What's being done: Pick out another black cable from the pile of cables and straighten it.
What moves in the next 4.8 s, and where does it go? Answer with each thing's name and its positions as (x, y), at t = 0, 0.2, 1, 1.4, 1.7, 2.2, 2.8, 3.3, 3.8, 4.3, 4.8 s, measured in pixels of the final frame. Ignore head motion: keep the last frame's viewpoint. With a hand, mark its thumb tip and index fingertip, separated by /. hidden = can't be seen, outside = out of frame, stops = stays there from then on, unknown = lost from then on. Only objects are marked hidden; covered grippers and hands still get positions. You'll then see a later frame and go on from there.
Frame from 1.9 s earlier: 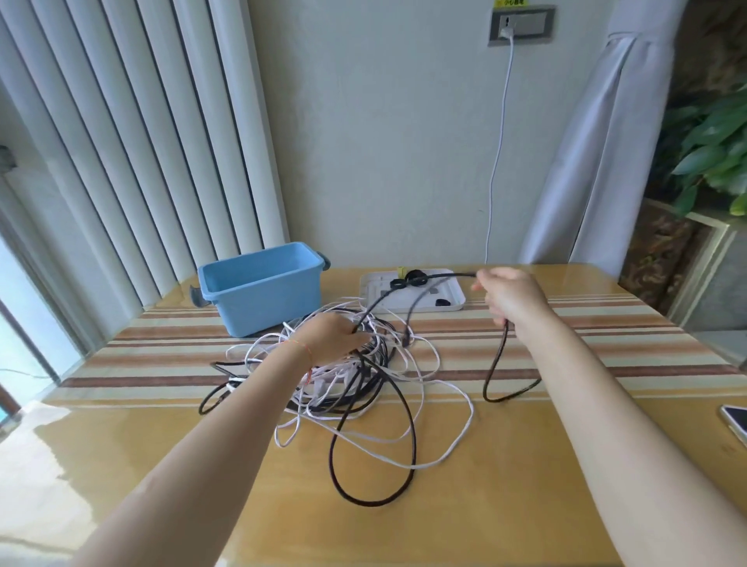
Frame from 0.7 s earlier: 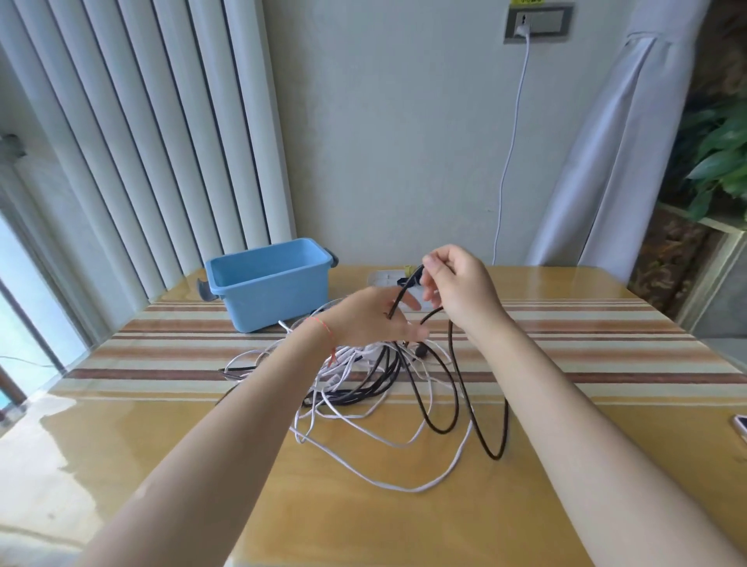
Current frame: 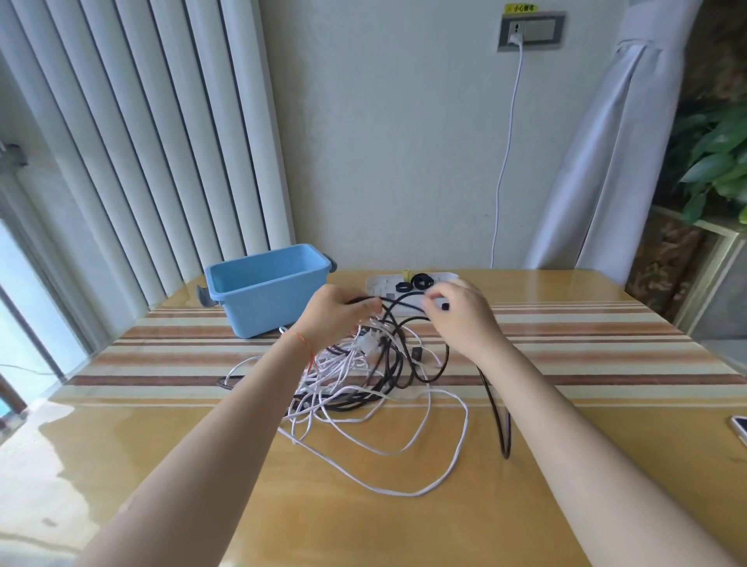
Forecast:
black cable: (406, 310) (389, 297) (399, 334) (407, 317) (423, 322) (440, 334) (375, 334) (400, 305) (422, 292) (439, 316) (388, 327)
tangled pile of white and black cables: (348, 374) (339, 370) (338, 391) (347, 380) (353, 384) (353, 384) (353, 384) (351, 377) (356, 383) stops
left hand: (377, 297)/(378, 308) (360, 267)/(365, 286) (359, 342)/(362, 336) (325, 324)/(324, 334) (412, 319)/(419, 307) (421, 317)/(418, 325) (361, 340)/(361, 341) (360, 330)/(349, 302) (390, 291)/(392, 267) (398, 303)/(381, 319) (367, 296)/(380, 293)
right hand: (419, 302)/(422, 299) (387, 298)/(390, 295) (368, 382)/(397, 389) (433, 257)/(432, 281) (456, 255)/(447, 273) (497, 316)/(495, 328) (370, 356)/(381, 354) (416, 278)/(430, 294) (448, 245)/(445, 270) (524, 287)/(533, 298) (386, 336)/(383, 330)

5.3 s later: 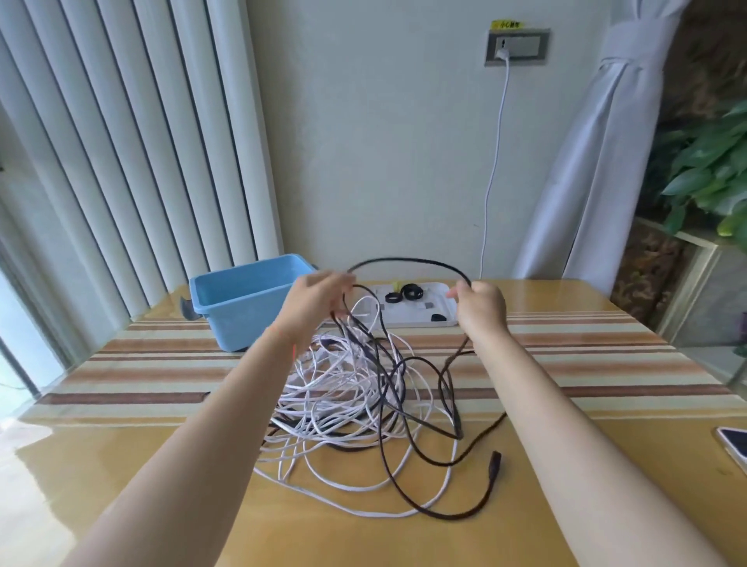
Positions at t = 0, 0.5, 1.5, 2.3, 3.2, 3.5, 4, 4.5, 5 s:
black cable: (403, 362) (414, 378) (450, 380) (392, 391) (378, 367) (372, 357) (369, 363) (390, 359) (360, 340)
left hand: (353, 279)/(352, 294) (403, 313)/(397, 327) (414, 309)/(417, 297) (380, 307)/(369, 334) (325, 304)/(316, 319) (331, 293)/(335, 316) (370, 305)/(363, 330) (378, 332)/(339, 359) (299, 307)/(294, 343)
right hand: (463, 283)/(449, 296) (419, 300)/(412, 267) (471, 252)/(455, 262) (376, 360)/(361, 355) (451, 316)/(457, 320) (424, 332)/(435, 348) (363, 364)/(361, 370) (436, 344)/(435, 339) (434, 344)/(445, 350)

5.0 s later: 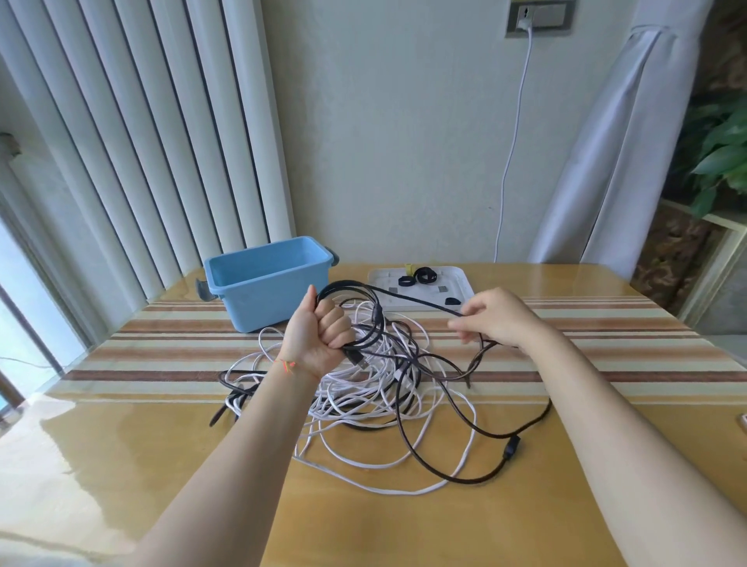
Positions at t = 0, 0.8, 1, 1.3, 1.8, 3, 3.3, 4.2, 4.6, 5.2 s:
black cable: (376, 321) (388, 283) (388, 295) (406, 326) (392, 309) (348, 295) (365, 306) (391, 315) (357, 307) (376, 325)
left hand: (314, 287)/(309, 323) (403, 290)/(395, 319) (403, 315)/(393, 320) (403, 302)/(383, 329) (352, 288)/(339, 309) (299, 266)/(294, 302) (338, 263)/(332, 294) (399, 298)/(387, 321) (318, 273)/(309, 310) (392, 287)/(389, 309)
right hand: (450, 326)/(462, 333) (394, 336)/(389, 340) (392, 346)/(418, 355) (417, 334)/(434, 340) (506, 311)/(513, 299) (461, 292)/(467, 303) (420, 325)/(435, 340) (449, 312)/(452, 306) (466, 315)/(479, 320) (406, 354)/(388, 362)

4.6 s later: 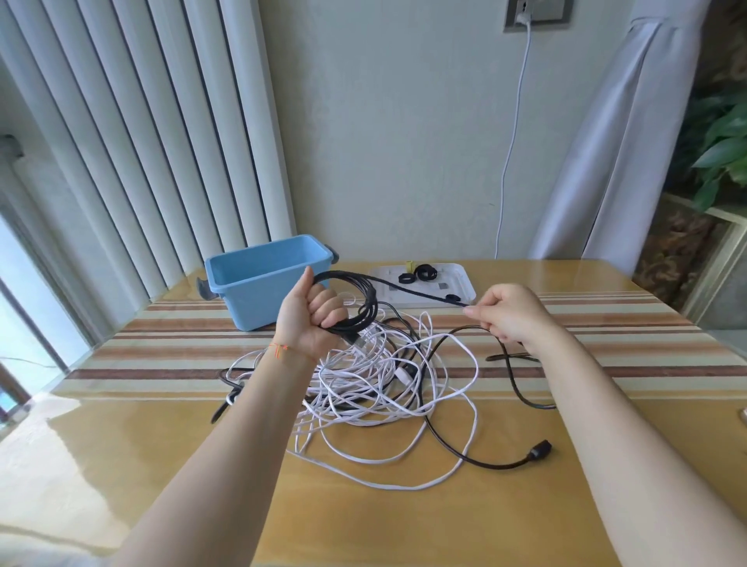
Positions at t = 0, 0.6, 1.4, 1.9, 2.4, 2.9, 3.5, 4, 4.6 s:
black cable: (356, 304) (374, 321) (406, 358) (354, 325) (342, 326) (373, 339) (379, 337) (375, 325) (363, 304)
left hand: (317, 271)/(307, 308) (391, 284)/(387, 306) (401, 322)/(362, 338) (314, 294)/(309, 327) (301, 301)/(303, 328) (386, 296)/(393, 323) (370, 306)/(344, 321) (356, 289)/(332, 313) (332, 269)/(318, 308)
right hand: (465, 311)/(478, 316) (404, 350)/(386, 358) (401, 314)/(417, 314) (463, 350)/(460, 355) (455, 323)/(456, 328) (383, 340)/(390, 342) (414, 324)/(437, 325) (400, 323)/(406, 307) (415, 283)/(422, 297)

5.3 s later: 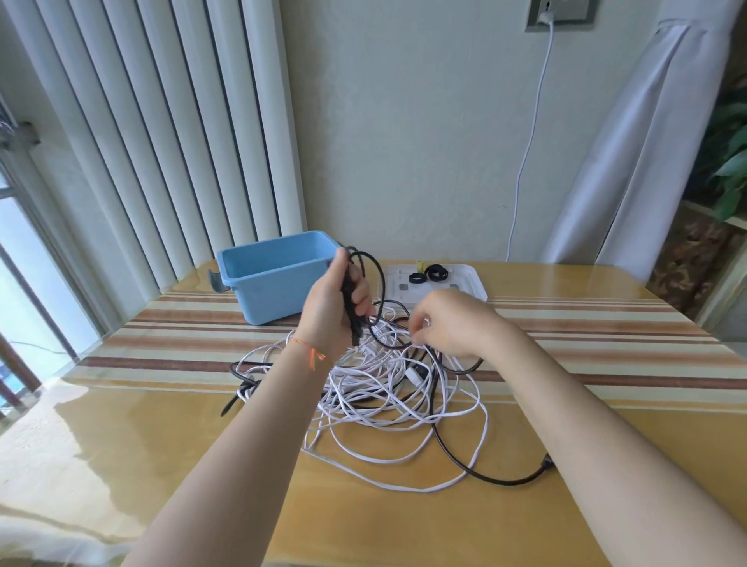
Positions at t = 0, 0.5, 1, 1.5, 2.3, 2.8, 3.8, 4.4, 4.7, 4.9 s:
black cable: (356, 304) (384, 339) (395, 331) (332, 305) (406, 348) (377, 305) (361, 312) (403, 360) (409, 357) (415, 358)
left hand: (349, 250)/(356, 282) (411, 298)/(409, 330) (376, 279)/(357, 316) (289, 279)/(295, 300) (404, 290)/(394, 326) (357, 263)/(333, 304) (364, 271)/(367, 291) (418, 263)/(414, 317) (411, 254)/(419, 309) (406, 256)/(413, 310)
right hand: (413, 333)/(408, 337) (387, 332)/(419, 322) (427, 295)/(446, 304) (474, 300)/(475, 303) (396, 312)/(412, 301) (437, 288)/(448, 304) (359, 339)/(359, 332) (373, 336)/(394, 254) (378, 323)/(387, 297) (386, 314)/(389, 307)

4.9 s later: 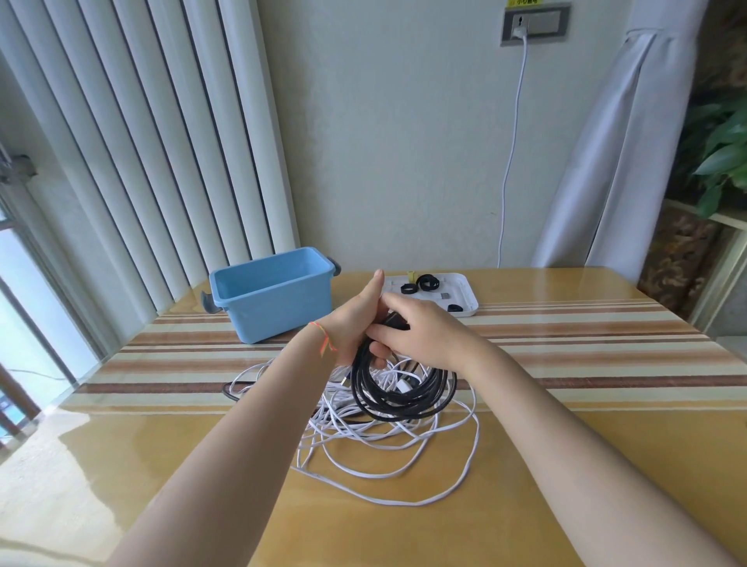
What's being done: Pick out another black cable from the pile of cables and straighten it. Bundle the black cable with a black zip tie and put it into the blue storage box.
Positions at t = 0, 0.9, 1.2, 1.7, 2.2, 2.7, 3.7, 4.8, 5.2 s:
black cable: (402, 372) (406, 306) (387, 310) (385, 315) (387, 338) (392, 379) (389, 393) (392, 393) (397, 391)
black cable tie strap: (409, 289) (409, 289) (409, 289) (404, 290) (415, 276) (390, 328) (393, 350) (404, 353) (412, 321)
left hand: (388, 271)/(398, 324) (397, 266)/(403, 271) (384, 279)/(386, 286) (380, 288)/(384, 293) (390, 302)/(390, 310) (384, 336)/(395, 347) (384, 339)/(395, 350) (388, 352)/(396, 350) (401, 355)/(399, 351)
right hand: (371, 330)/(373, 323) (404, 262)/(405, 272) (411, 278)/(407, 285) (411, 293)/(409, 293) (412, 272)/(402, 271) (399, 332)/(387, 327) (406, 376)/(399, 375) (398, 361)/(403, 349) (409, 342)/(408, 341)

